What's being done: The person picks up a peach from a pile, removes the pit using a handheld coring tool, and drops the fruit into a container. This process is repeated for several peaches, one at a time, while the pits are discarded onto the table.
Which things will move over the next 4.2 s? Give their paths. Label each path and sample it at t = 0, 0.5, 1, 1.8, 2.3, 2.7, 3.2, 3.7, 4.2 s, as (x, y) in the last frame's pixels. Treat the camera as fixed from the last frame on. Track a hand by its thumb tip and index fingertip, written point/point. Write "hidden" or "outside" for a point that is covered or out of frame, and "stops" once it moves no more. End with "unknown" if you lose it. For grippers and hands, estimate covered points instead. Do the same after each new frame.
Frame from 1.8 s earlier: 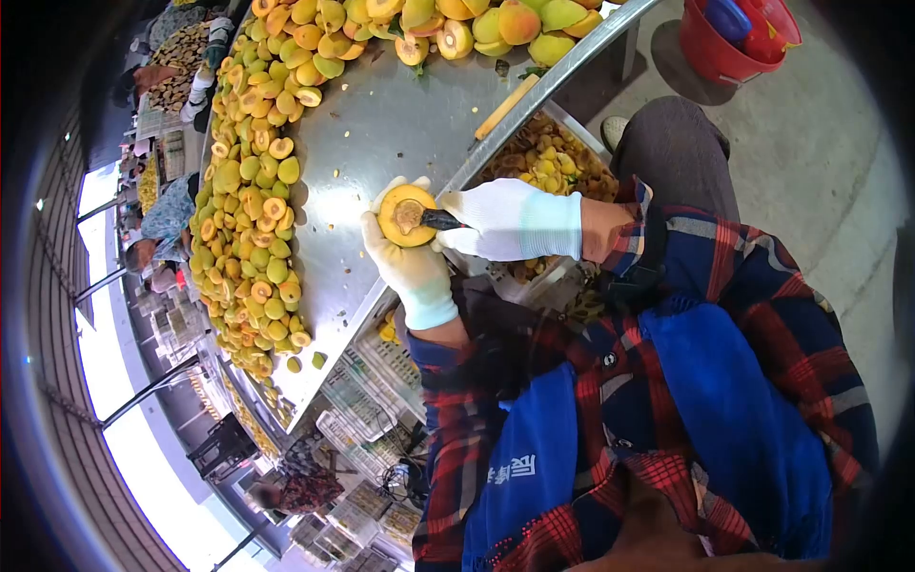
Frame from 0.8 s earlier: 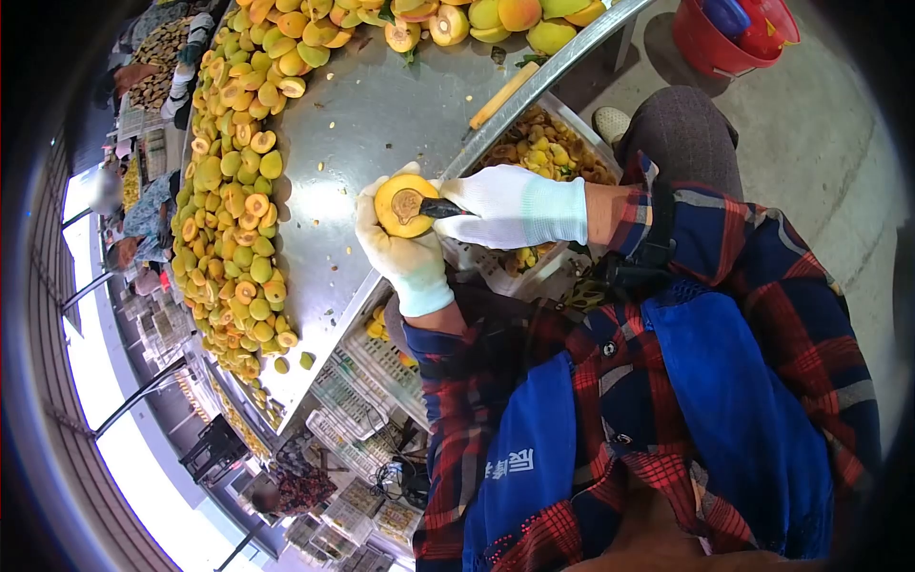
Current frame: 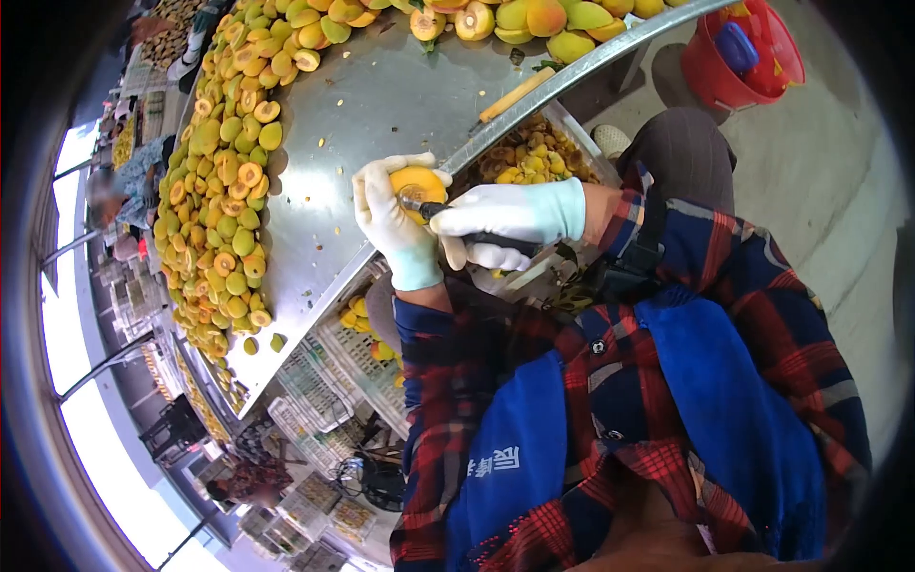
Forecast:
black-handled coring tool: (433, 212) (450, 243) (485, 205) (462, 159) (452, 196) (443, 183) (439, 191) (438, 203) (460, 247)
yellow peach half: (417, 192) (376, 214) hidden hidden hidden hidden hidden hidden hidden
yellow peach half: (427, 23) (427, 23) (427, 23) (404, 166) (412, 185) (397, 176) (409, 181) (414, 188) (383, 205)
left hand: (374, 168)/(400, 165) (338, 207)/(354, 194) (389, 80)/(355, 62) (368, 141)/(406, 127) (367, 172)/(383, 157) (342, 174)/(383, 141) (357, 172)/(396, 151) (354, 170)/(413, 154) (323, 206)/(376, 173)
right hand: (438, 222)/(465, 261) (469, 254)/(490, 267) (508, 217)/(510, 203) (475, 185)/(484, 174) (459, 232)/(484, 235) (449, 202)/(470, 202) (440, 213)/(463, 230) (445, 205)/(474, 254) (475, 264)/(500, 268)

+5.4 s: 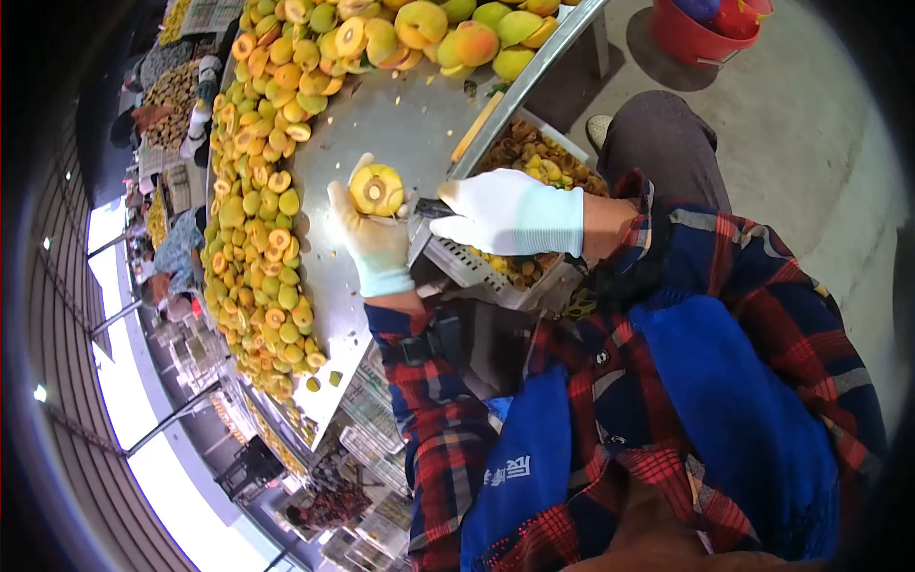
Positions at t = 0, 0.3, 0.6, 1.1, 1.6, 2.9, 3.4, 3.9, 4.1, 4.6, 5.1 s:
black-handled coring tool: (433, 210) (426, 233) (432, 235) (424, 249) (426, 251) (432, 280) (460, 258) (483, 239) (482, 234) (458, 221) (432, 238)
yellow-green peach half: (376, 190) (397, 234) (404, 239) (399, 244) (405, 242) (406, 265) (350, 346) hidden hidden hidden hidden
yellow peach half: (352, 37) (352, 37) (352, 37) (352, 37) (352, 37) (352, 37) (352, 37) (352, 37) (350, 34) (369, 166) (407, 239)
left hand: (339, 186)/(371, 162) (355, 235)/(382, 204) (371, 232)/(389, 215) (368, 238)/(391, 221) (377, 231)/(389, 215) (365, 251)/(402, 223) (323, 336)/(333, 323) (332, 56)/(309, 65) (363, 29)/(335, 41) (365, 163)/(356, 162) (367, 238)/(396, 213)
right hand: (443, 231)/(460, 216) (435, 254)/(440, 247) (434, 252)/(459, 241) (428, 259)/(460, 286) (422, 262)/(456, 296) (435, 286)/(469, 318) (521, 254)/(531, 237) (501, 247)/(509, 234) (497, 245)/(510, 230) (465, 239)/(478, 216) (432, 257)/(447, 235)

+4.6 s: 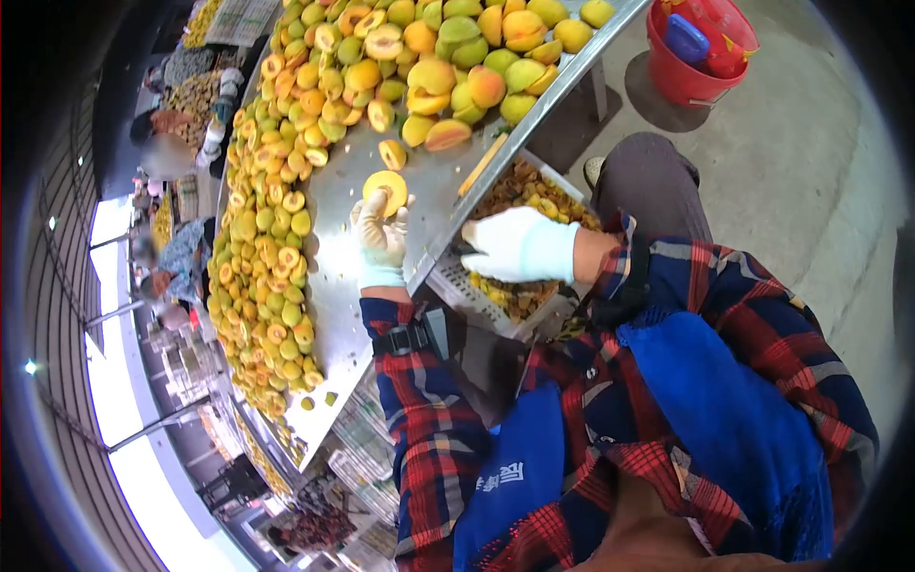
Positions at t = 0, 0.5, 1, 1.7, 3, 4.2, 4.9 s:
black-handled coring tool: (463, 249) (438, 263) (441, 269) (431, 281) (480, 266) (427, 256) (450, 307)
yellow peach half: (385, 193) (416, 262) (416, 262) (409, 274) hidden hidden hidden
small orange peach half: (392, 154) (392, 154) (392, 154) (392, 154) (392, 154) (395, 265) (395, 272)
left hand: (381, 190)/(372, 189) (379, 260)/(407, 239) (391, 258)/(404, 247) (362, 281)/(389, 243) (356, 336)/(347, 336) (363, 264)/(384, 233) (363, 265)/(390, 247)
right hand: (469, 265)/(482, 245) (438, 280)/(452, 262) (438, 284)/(453, 283) (436, 283)/(451, 319) (491, 278)/(497, 259) (428, 276)/(452, 268) (459, 316)/(490, 319)

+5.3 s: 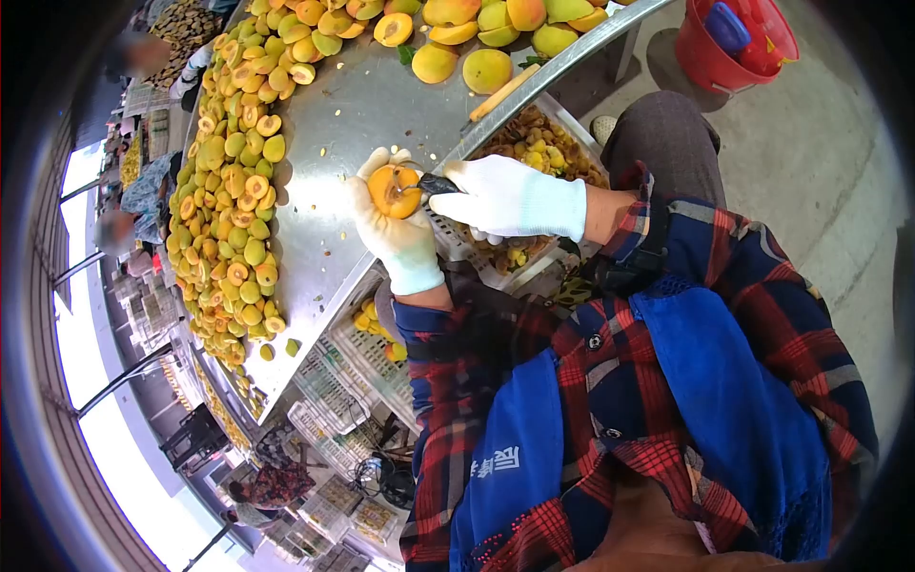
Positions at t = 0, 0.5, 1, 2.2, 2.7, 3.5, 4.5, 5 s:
black-handled coring tool: (436, 186) (435, 205) (429, 201) (447, 251) (494, 218) (470, 258) (454, 208) (452, 218)
yellow peach half: (435, 61) (435, 61) (435, 61) (435, 61) (435, 61) (381, 198) (416, 202) (422, 202)
left hand: (345, 186)/(378, 155) (346, 188)/(377, 159) (373, 182)/(387, 166) (334, 205)/(371, 177) (390, 139)/(363, 122) (335, 204)/(375, 165) (370, 194)/(390, 177) (376, 195)/(391, 178)
right hand: (438, 211)/(456, 208) (443, 227)/(449, 210) (432, 221)/(451, 230) (452, 270)/(459, 251) (517, 228)/(518, 218) (455, 242)/(459, 293) (451, 232)/(473, 222) (454, 236)/(473, 224)

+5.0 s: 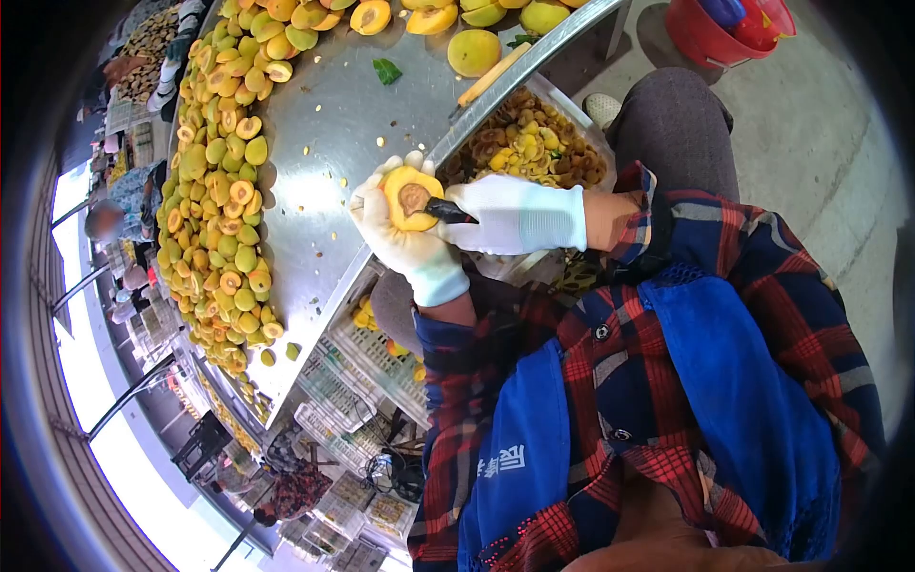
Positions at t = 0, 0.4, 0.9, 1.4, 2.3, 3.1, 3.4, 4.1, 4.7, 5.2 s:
black-handled coring tool: (446, 212) (444, 205) (464, 244) (493, 197) (430, 179) (427, 187) (424, 189) (431, 205) (429, 237) (435, 267)
yellow peach half: (412, 197) (414, 188) (394, 191) hidden hidden hidden hidden hidden hidden hidden
large yellow-green peach half: (475, 51) (475, 51) (475, 51) (475, 51) (384, 182) (382, 193) (388, 189) (400, 189) (401, 196) (410, 229)
left hand: (362, 195)/(377, 174) (360, 182)/(388, 159) (336, 197)/(372, 165) (420, 126)/(385, 107) (326, 191)/(373, 145) (325, 207)/(360, 154) (336, 204)/(364, 158) (346, 181)/(379, 155) (354, 193)/(385, 173) (348, 236)/(394, 202)
right hand: (449, 231)/(469, 216) (438, 230)/(471, 240) (464, 271)/(477, 250) (513, 204)/(518, 192) (439, 204)/(457, 184) (435, 210)/(444, 191) (431, 219)/(452, 220) (435, 230)/(461, 246) (431, 254)/(458, 272) (442, 280)/(471, 306)

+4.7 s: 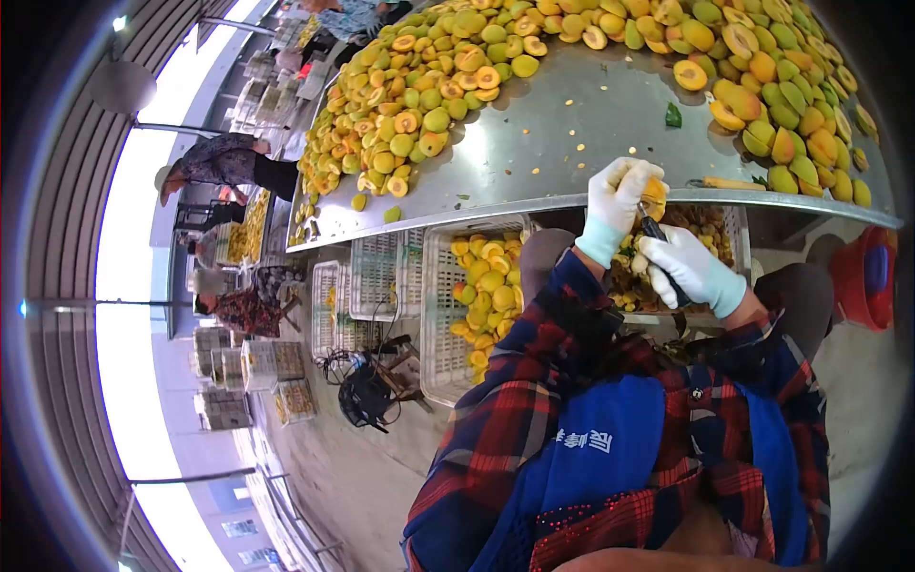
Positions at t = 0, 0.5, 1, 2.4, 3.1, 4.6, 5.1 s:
black-handled coring tool: (652, 230) (644, 249) (681, 269) (654, 235) (637, 231) (638, 245) (643, 259)
large yellow-green peach half: (652, 193) (638, 216) hidden hidden hidden hidden hidden
yellow-orange peach half: (691, 74) (691, 74) (691, 74) (580, 177) (606, 217) (624, 224) (623, 233)
left hand: (640, 161)/(655, 172) (615, 178)/(643, 192) (470, 219)/(459, 201) (556, 150)/(584, 155) (576, 189)/(611, 186) (604, 184)/(634, 200) (603, 192)/(637, 210)
right hand: (645, 240)/(644, 267) (642, 260)/(638, 293) (674, 287)/(687, 283) (656, 260)/(652, 242) (632, 246)/(644, 238) (631, 255)/(632, 288) (646, 267)/(641, 304)

